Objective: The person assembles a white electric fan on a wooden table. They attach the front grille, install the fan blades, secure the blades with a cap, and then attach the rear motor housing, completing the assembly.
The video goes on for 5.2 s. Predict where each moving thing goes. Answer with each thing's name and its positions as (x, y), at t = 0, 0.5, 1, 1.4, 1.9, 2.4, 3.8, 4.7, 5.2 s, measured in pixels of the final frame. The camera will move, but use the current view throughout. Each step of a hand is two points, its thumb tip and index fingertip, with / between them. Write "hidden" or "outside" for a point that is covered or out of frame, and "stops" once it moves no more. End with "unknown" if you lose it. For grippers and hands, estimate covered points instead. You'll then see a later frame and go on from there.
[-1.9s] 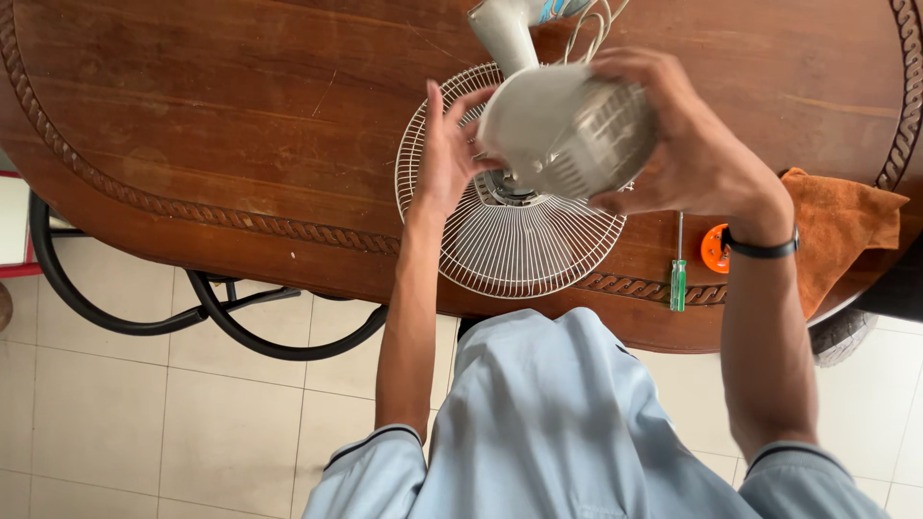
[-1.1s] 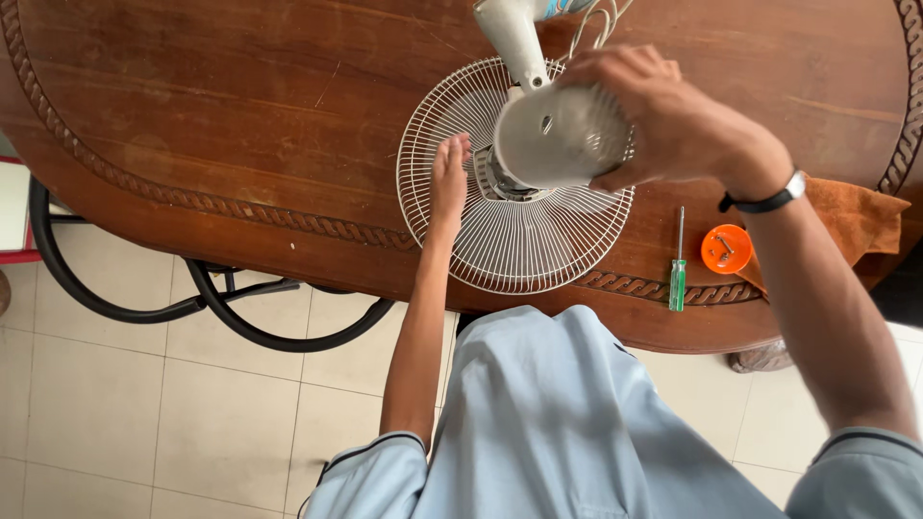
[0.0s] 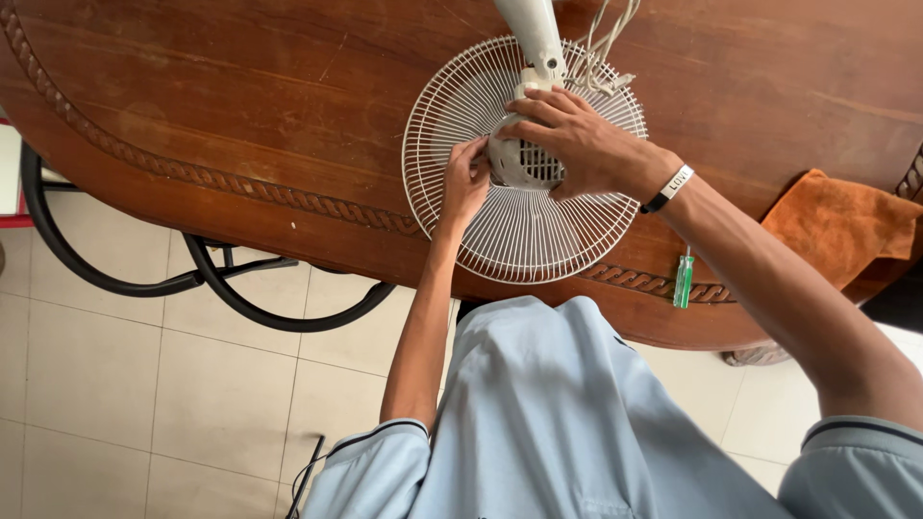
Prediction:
white vented motor housing: (528, 153) (540, 142) (546, 163) (559, 179) (571, 187) (575, 173) (522, 178) (524, 130) (576, 97)
left hand: (487, 160)/(486, 140) (531, 143)/(520, 103) (534, 164)/(527, 124) (554, 204)/(531, 149) (562, 218)/(540, 148) (563, 184)/(542, 130) (500, 167)/(496, 138) (487, 124)/(495, 101) (521, 70)/(536, 43)
right hand: (556, 201)/(498, 135) (552, 114)/(554, 68) (593, 134)/(566, 144) (595, 147)/(572, 147) (577, 139)/(574, 147) (594, 145)/(581, 145) (573, 147)/(555, 148) (523, 189)/(554, 75) (575, 136)/(663, 71)

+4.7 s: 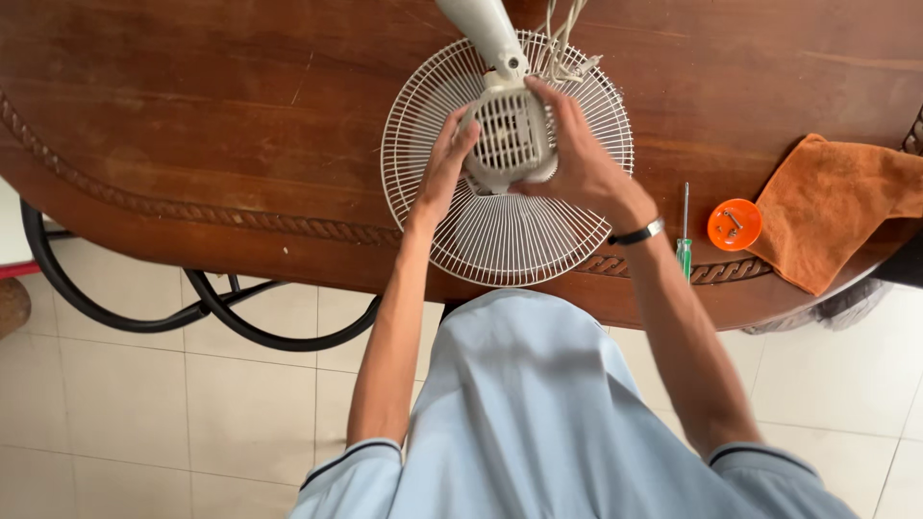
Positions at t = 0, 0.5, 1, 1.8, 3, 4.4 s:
white vented motor housing: (509, 137) (559, 100) (540, 138) (537, 140) (531, 157) (537, 155)
left hand: (468, 137)/(478, 106) (499, 76)/(513, 44) (490, 114)/(504, 111) (491, 80)/(543, 84) (490, 166)/(487, 153) (498, 145)/(513, 142)
right hand: (514, 199)/(535, 77) (560, 146)/(649, 64) (505, 180)/(587, 119) (531, 222)/(590, 95) (549, 210)/(559, 109) (560, 211)/(541, 120)

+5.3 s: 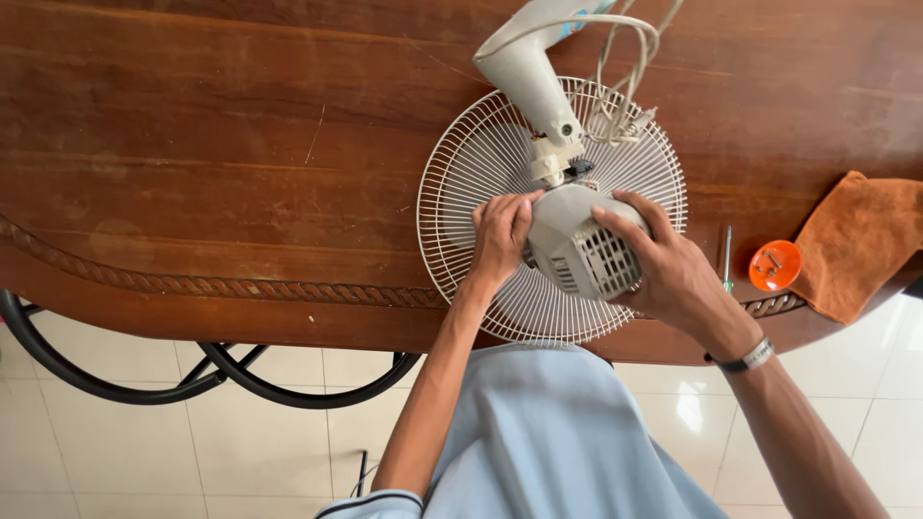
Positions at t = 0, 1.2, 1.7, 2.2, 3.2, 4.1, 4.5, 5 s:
white vented motor housing: (587, 242) (645, 236) (748, 197) (879, 153) (796, 106) (883, 125) (848, 158) (856, 131)
white electric table fan: (551, 208) (553, 220) (603, 197) (735, 119) (755, 75) (795, 88) (762, 117) (780, 80)
left hand: (528, 205)/(541, 197) (435, 248)/(438, 268) (549, 224)/(515, 197) outside outside (627, 208)/(614, 178) (623, 238)/(614, 218) (628, 246)/(635, 223)
right hand: (608, 307)/(597, 213) (666, 251)/(717, 194) (877, 216)/(870, 172) outside/(904, 133) (844, 128)/(816, 113) (800, 253)/(848, 223) (760, 263)/(837, 238) (730, 233)/(826, 225)

